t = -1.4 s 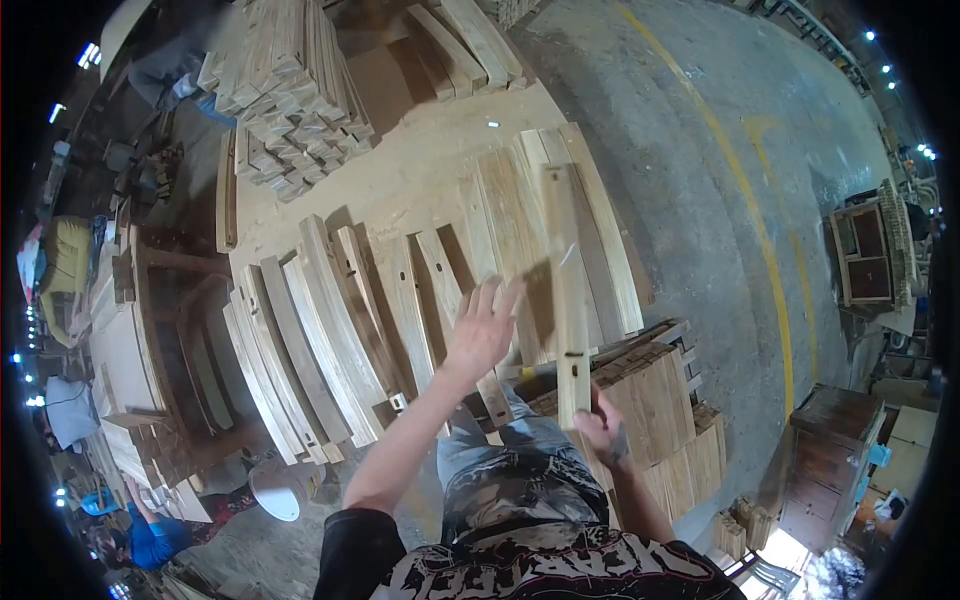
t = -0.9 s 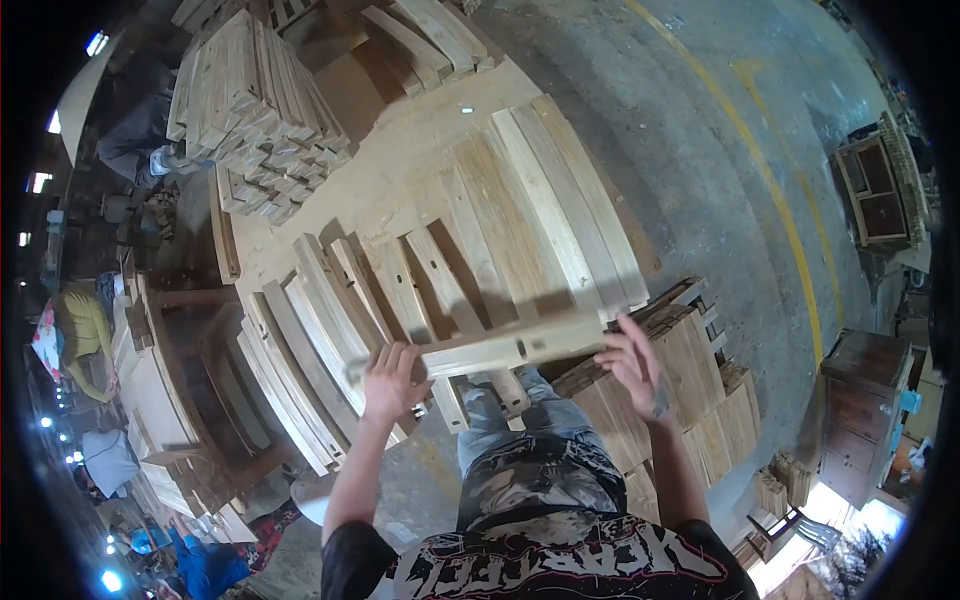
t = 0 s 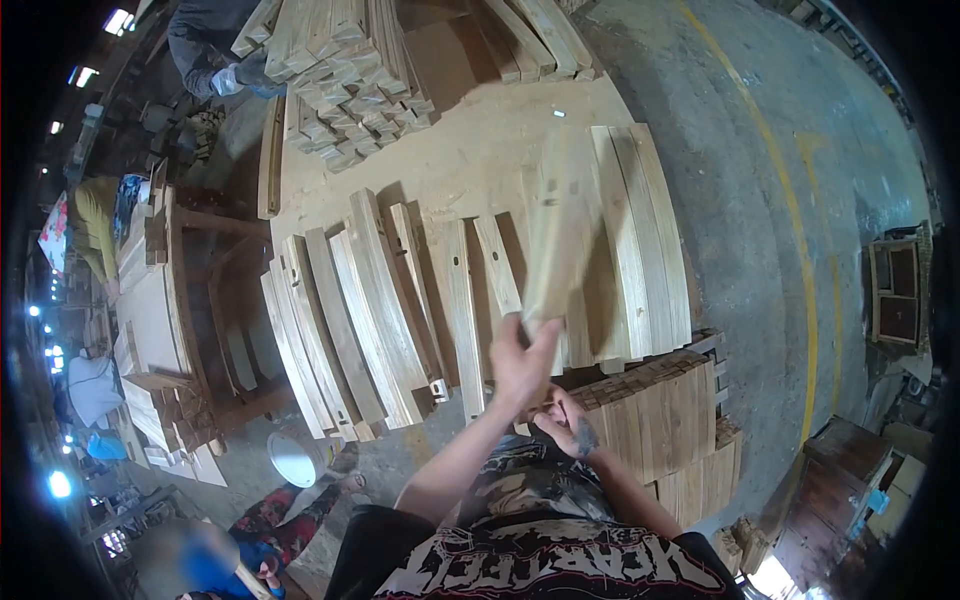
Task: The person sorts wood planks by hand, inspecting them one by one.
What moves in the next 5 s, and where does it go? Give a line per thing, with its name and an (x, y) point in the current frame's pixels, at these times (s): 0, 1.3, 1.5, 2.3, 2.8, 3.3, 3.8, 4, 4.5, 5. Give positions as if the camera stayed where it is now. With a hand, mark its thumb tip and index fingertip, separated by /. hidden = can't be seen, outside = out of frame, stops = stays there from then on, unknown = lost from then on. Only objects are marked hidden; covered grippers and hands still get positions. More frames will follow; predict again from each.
curved slotted wood plank with white mark: (552, 258) (630, 260) stops
pale slotted wood plank: (381, 297) (385, 256) (392, 257) (394, 297) (389, 299) (386, 289) stops
left hand: (550, 323)/(535, 321) (445, 327)/(397, 312) (437, 320)/(399, 310) (439, 373)/(414, 371) (426, 381)/(406, 371) (427, 343)/(393, 326) (420, 345)/(393, 322) stops
right hand: (541, 415)/(545, 384) (592, 416)/(601, 392) (588, 428)/(599, 405) (561, 415)/(560, 397) (553, 410)/(550, 394) stops

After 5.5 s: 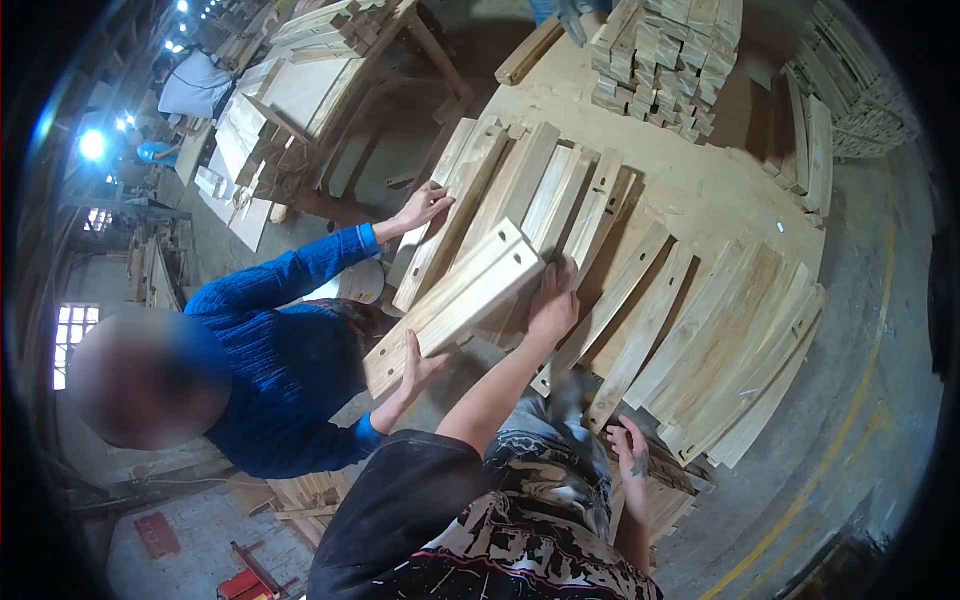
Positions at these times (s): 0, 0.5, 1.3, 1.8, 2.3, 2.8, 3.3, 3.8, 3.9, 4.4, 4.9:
left hand: (571, 295)/(567, 260) (573, 296)/(571, 261) (574, 295)/(573, 259) (573, 296)/(571, 260) (573, 294)/(572, 258) (575, 297)/(575, 260) (577, 297)/(575, 261) (575, 297)/(571, 261) (566, 289)/(557, 255) (462, 264)/(432, 234) (470, 254)/(436, 215)
right hand: (617, 429)/(621, 417) (617, 428)/(620, 415) (616, 424)/(621, 412) (616, 423)/(621, 412) (616, 424)/(620, 412) (609, 426)/(617, 415) (584, 406)/(598, 412) (588, 408)/(597, 418) (589, 408)/(598, 417) (588, 406)/(597, 414) (573, 400)/(584, 401)

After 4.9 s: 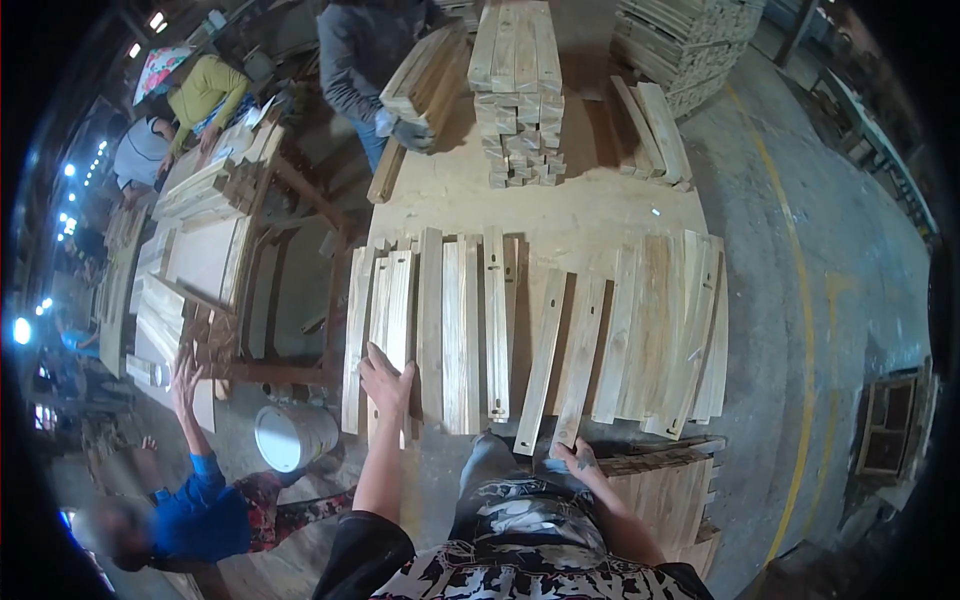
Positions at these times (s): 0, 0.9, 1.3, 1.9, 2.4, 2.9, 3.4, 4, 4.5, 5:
tan slotted wood plank with knot: (581, 361) (540, 354) (544, 363) (556, 359) stops
pale slotted wood plank: (399, 337) (394, 337) (395, 337) (397, 344) (431, 402) (398, 388) (479, 312) (471, 322) (464, 358) (427, 339)
pale slotted wood plank: (379, 340) (372, 338) (374, 337) (375, 348) (410, 388) (384, 419) (448, 335) (443, 327) (445, 357) (405, 342)
left hand: (410, 367)/(368, 345) (406, 364)/(362, 338) (404, 366)/(361, 339) (404, 382)/(366, 353) (411, 439)/(400, 384) (439, 444)/(480, 430) (430, 387)/(405, 347) (473, 432)/(416, 388) (456, 440)/(426, 398) (422, 431)/(381, 392)
right hand: (554, 444)/(565, 441) (539, 427)/(554, 418) (544, 444)/(570, 434) (593, 469)/(595, 468) (588, 373)/(590, 353) (475, 459)/(475, 400) (480, 396)/(492, 355) (441, 372)/(464, 362) (560, 411)/(568, 403) (549, 416)/(557, 419)

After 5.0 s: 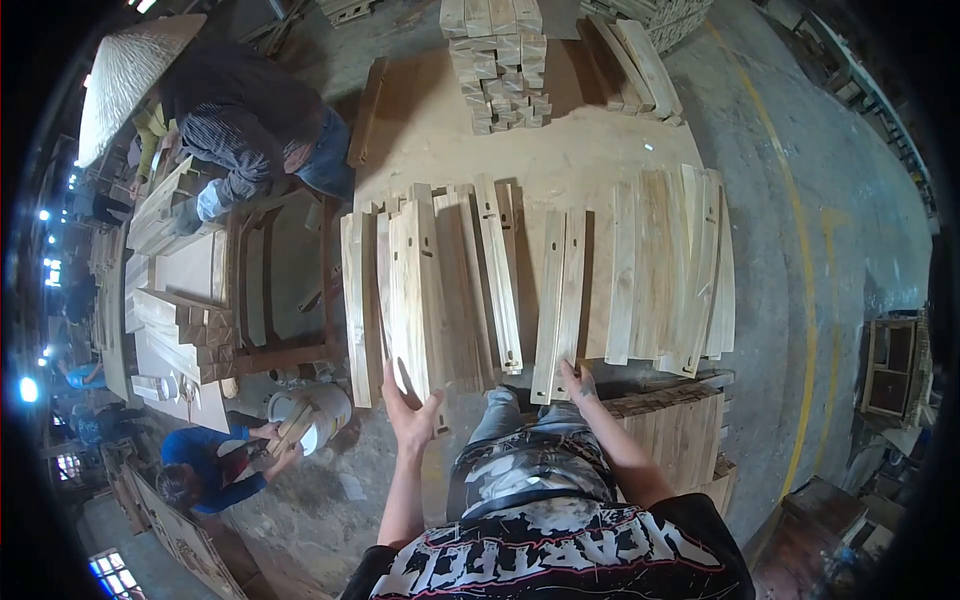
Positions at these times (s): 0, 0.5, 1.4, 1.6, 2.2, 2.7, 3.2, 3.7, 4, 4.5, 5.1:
tan slotted wood plank with knot: (571, 304) (574, 306) (576, 309) (578, 306) (580, 307) (568, 309) (572, 308) (575, 306) (579, 304) (575, 308) (522, 315)
pale slotted wood plank: (429, 300) (400, 337) (406, 336) (406, 336) (407, 336) (403, 335) (404, 334) (406, 335) (406, 335) (412, 333) (445, 309)
pale slotted wood plank: (406, 306) (381, 344) stops
left hand: (437, 396)/(390, 362) (417, 413)/(371, 384) (424, 411)/(383, 384) (426, 411)/(384, 384) (427, 412)/(384, 385) (427, 412)/(383, 386) (427, 413)/(384, 385) (428, 419)/(399, 387) (427, 422)/(404, 386) (444, 416)/(417, 395) (471, 402)/(455, 385)
right hand: (561, 362)/(569, 364) (582, 360)/(580, 366) (593, 355)/(576, 366) (579, 358)/(573, 358) (579, 357)/(576, 356) (578, 357)/(570, 361) (578, 355)/(572, 364) (579, 356)/(573, 362) (579, 357)/(573, 359) (579, 356)/(572, 362) (567, 375)/(543, 371)

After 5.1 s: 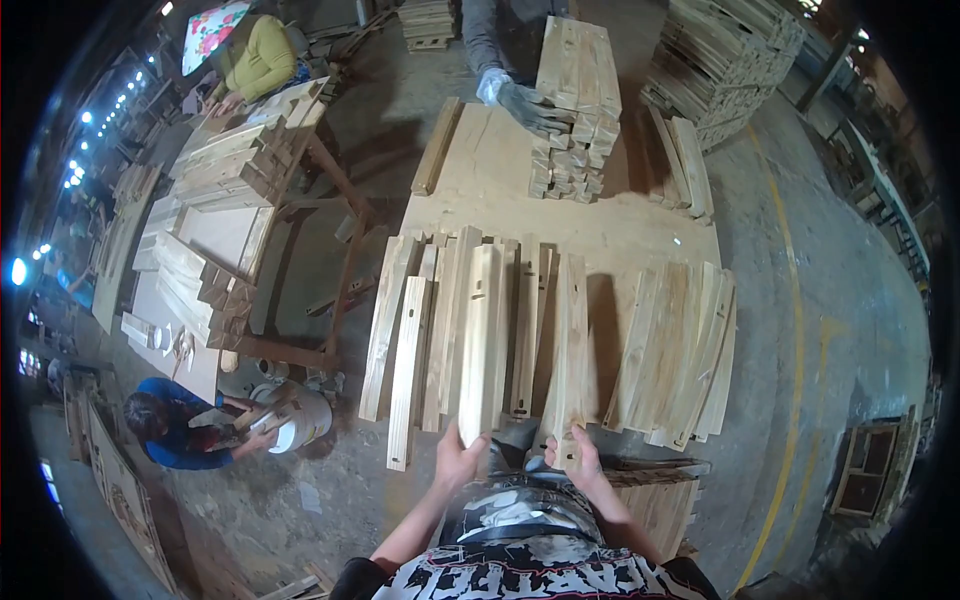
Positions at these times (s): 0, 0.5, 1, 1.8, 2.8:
tan slotted wood plank with knot: (570, 357) (512, 361) (514, 360) stops
left hand: (484, 434)/(470, 417) (498, 422)/(474, 409) (483, 421)/(487, 418) (478, 419)/(492, 421) (483, 416)/(487, 414)
right hand: (577, 427)/(554, 420) (518, 432)/(507, 431) (526, 426)/(512, 427) (538, 417)/(515, 422) (539, 416)/(512, 426)

